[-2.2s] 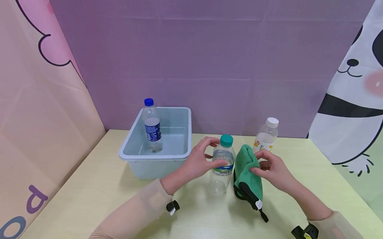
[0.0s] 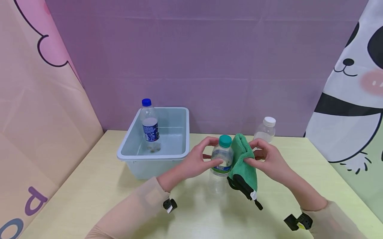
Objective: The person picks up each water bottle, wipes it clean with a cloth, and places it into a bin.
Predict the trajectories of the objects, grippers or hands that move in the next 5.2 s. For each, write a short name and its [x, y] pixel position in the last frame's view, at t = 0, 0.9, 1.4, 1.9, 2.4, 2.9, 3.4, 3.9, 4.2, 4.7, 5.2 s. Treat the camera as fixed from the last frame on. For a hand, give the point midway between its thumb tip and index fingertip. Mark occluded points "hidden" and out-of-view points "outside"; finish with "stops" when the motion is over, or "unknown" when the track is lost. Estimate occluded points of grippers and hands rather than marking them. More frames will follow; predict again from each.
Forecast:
green cloth with black trim: [242, 167] [238, 189] [241, 194] [237, 176] [239, 169] [236, 176] [239, 194] [239, 194] [236, 183] [238, 169] [237, 174]
right hand: [238, 154] [227, 170] [225, 175] [230, 160] [231, 153] [229, 162] [225, 174] [225, 174] [228, 166] [231, 154] [229, 158]

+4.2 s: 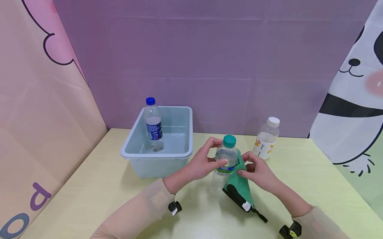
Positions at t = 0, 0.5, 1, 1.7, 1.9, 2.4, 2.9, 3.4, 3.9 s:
clear bottle with green cap: [225, 166] [224, 166] [223, 166] [225, 166] [224, 166] [224, 166] [223, 164] [212, 151] [196, 124]
green cloth with black trim: [239, 183] [241, 169] [240, 174] [244, 193] [244, 193] [244, 185] [246, 182] stops
left hand: [220, 151] [219, 151] [219, 151] [219, 150] [219, 150] [220, 151] [218, 147] [205, 135] [185, 109]
right hand: [232, 165] [234, 154] [232, 157] [227, 173] [228, 173] [235, 170] [241, 168] stops

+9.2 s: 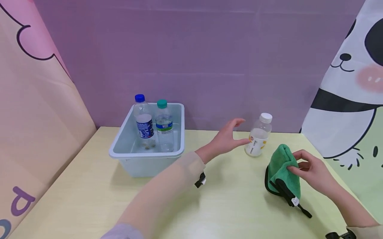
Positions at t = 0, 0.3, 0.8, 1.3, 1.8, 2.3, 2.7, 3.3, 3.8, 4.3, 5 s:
green cloth with black trim: [283, 174] [288, 175] [293, 178] [293, 180] [295, 181] [298, 182] [297, 181] [282, 174] [275, 172] [270, 172] [267, 171]
small bottle with white cap: [259, 135] [259, 135] [259, 135] [258, 134] [258, 134] [259, 134] [256, 135] [249, 143] [244, 154] [233, 163] [227, 165]
left hand: [241, 130] [244, 130] [248, 130] [252, 128] [255, 128] [255, 126] [252, 127] [243, 134] [238, 145] [228, 153] [222, 156]
right hand: [281, 162] [285, 163] [290, 165] [290, 168] [292, 169] [296, 171] [292, 169] [279, 164] [273, 161] [268, 160] [265, 160]

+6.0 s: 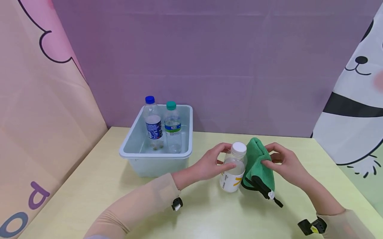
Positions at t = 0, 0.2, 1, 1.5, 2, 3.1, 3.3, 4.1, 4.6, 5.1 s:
green cloth with black trim: [259, 168] [255, 170] [254, 191] [252, 177] [253, 171] [252, 186] [252, 174] [250, 177] [254, 193] [252, 172]
right hand: [255, 156] [248, 157] [238, 173] [242, 163] [243, 156] [241, 168] [243, 160] [242, 163] [237, 175] [243, 159]

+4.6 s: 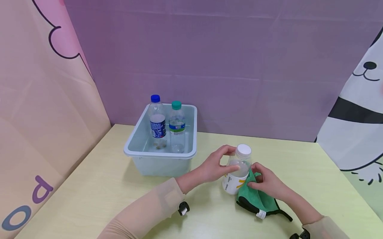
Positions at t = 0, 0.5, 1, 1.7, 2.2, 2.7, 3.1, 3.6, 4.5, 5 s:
green cloth with black trim: [257, 196] [256, 174] [257, 171] [257, 194] [258, 183] [262, 178] [265, 178] [268, 176] [253, 174] [255, 195]
right hand: [240, 177] [247, 161] [247, 156] [240, 175] [250, 170] [260, 167] [264, 167] [268, 166] [246, 161] [240, 176]

